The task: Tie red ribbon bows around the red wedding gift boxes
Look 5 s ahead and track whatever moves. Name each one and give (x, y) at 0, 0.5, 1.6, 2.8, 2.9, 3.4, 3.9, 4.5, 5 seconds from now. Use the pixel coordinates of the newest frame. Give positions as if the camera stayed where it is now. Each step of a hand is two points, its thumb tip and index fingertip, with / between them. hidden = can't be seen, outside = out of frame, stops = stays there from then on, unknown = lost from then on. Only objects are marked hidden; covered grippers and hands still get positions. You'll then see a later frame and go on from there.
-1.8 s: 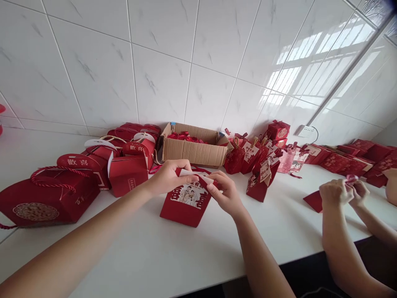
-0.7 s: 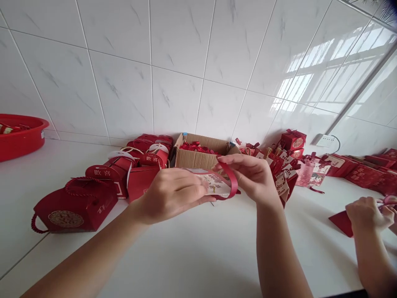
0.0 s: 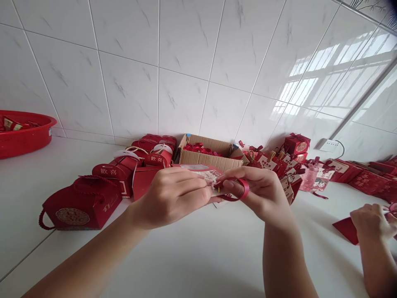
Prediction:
triangular red gift box with white card: (206, 179) hidden (196, 204) (195, 204) (194, 205) (200, 207) (200, 206) (206, 205) (277, 197)
right hand: (227, 187)/(218, 183) (228, 190)/(220, 187) (206, 182)/(199, 182) (201, 188)/(203, 187) (201, 188)/(203, 187) (198, 185)/(205, 188) (201, 185)/(205, 186) (214, 201)/(216, 192) (281, 193)/(288, 192)

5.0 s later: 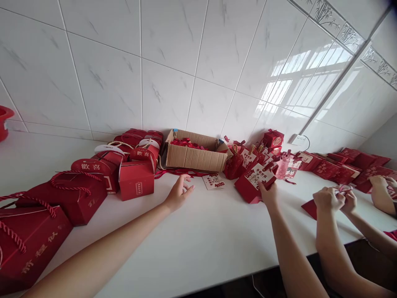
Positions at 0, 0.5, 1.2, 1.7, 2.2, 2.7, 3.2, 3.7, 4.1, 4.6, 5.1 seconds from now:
triangular red gift box with white card: (254, 184) (263, 176) (255, 172) stops
white card with red print: (213, 181) (213, 181) (221, 175) (213, 169) (200, 158) stops
bunch of red ribbons: hidden hidden hidden hidden hidden hidden hidden hidden hidden (183, 160) (194, 136)
left hand: (195, 186)/(191, 179) (193, 189)/(192, 181) (191, 192)/(193, 182) (191, 192)/(193, 183) (191, 189)/(189, 173) (185, 182)/(183, 170) (186, 184)/(185, 179) stops
right hand: (258, 181)/(264, 180) (250, 179)/(269, 177) (218, 180)/(227, 170) unknown

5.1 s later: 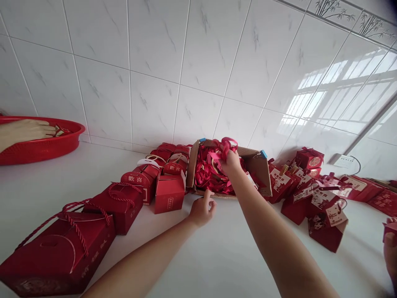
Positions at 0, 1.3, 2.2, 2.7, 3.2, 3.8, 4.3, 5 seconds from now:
bunch of red ribbons: (225, 152) (301, 180) (230, 224) (230, 224) (230, 224) (230, 224) (230, 224) (234, 229)
bunch of red ribbons: hidden hidden hidden (207, 173) (220, 164) (253, 177) (300, 195) (243, 240)
left hand: (213, 204)/(215, 196) (214, 204)/(215, 196) (214, 203)/(215, 195) (213, 204)/(215, 194) (213, 203)/(215, 194) (211, 206)/(217, 188) (205, 197)/(208, 187) (221, 239)/(233, 229)
right hand: (215, 151)/(216, 146) (290, 153)/(281, 155) (235, 195)/(231, 191) (204, 173)/(204, 174) (232, 147)/(227, 145) unknown

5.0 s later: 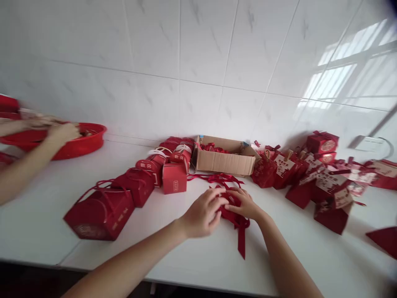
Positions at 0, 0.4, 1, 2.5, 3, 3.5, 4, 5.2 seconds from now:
bunch of red ribbons: (230, 207) (225, 199) (250, 202) (248, 194) stops
bunch of red ribbons: (239, 217) (235, 212) (253, 208) (250, 199) stops
red gift box with rope handles: (101, 214) (102, 214) (176, 252) (217, 196) stops
single red satin ribbon: hidden hidden hidden (264, 165) (247, 163) (222, 171) (243, 154) (271, 207)
left hand: (213, 211)/(223, 202) (100, 219)/(80, 203) (167, 272)/(147, 228) (210, 207)/(208, 176) (209, 174)/(208, 170) (232, 140)/(241, 151) (246, 159)/(240, 168) unknown
right hand: (225, 207)/(224, 192) (221, 212)/(222, 196) (241, 187)/(248, 183) (283, 143)/(288, 141) (266, 147)/(255, 132) (253, 145)/(236, 134) (271, 141)/(271, 137) (279, 160)/(282, 153)

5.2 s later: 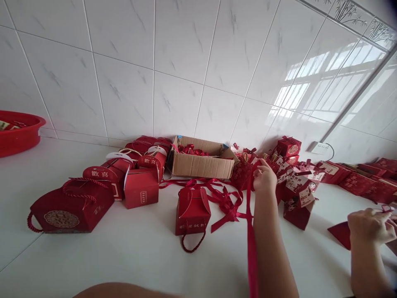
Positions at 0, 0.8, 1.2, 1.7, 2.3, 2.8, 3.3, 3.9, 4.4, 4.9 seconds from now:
single red satin ribbon: (250, 215) (227, 195) (225, 199) (219, 199) (234, 180) (223, 214) (209, 207) (211, 209) (201, 196) (190, 193)
right hand: (257, 166)/(260, 159) (213, 185)/(217, 196) (208, 190)/(211, 200) (204, 189)/(206, 191) (237, 163)/(235, 169) (221, 167)/(219, 174) (197, 190)/(209, 194) (192, 190)/(201, 197) (211, 188)/(213, 182) (213, 207)/(214, 223)

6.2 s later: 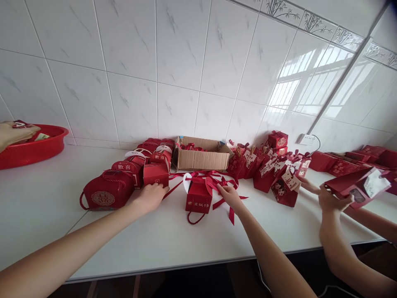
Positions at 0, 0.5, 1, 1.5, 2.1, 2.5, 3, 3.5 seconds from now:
left hand: (159, 197)/(169, 192) (195, 177)/(192, 183) (197, 184)/(190, 188) (180, 193)/(183, 196) (183, 188)/(186, 182) (169, 171)/(172, 171) (181, 157)/(183, 160) (196, 143)/(197, 144)
right hand: (216, 183)/(223, 195) (213, 181)/(216, 192) (213, 185)/(221, 194) (238, 189)/(246, 178) (218, 203)/(215, 202) (224, 194)/(226, 198) (236, 169)/(234, 167) (231, 146)/(228, 147)

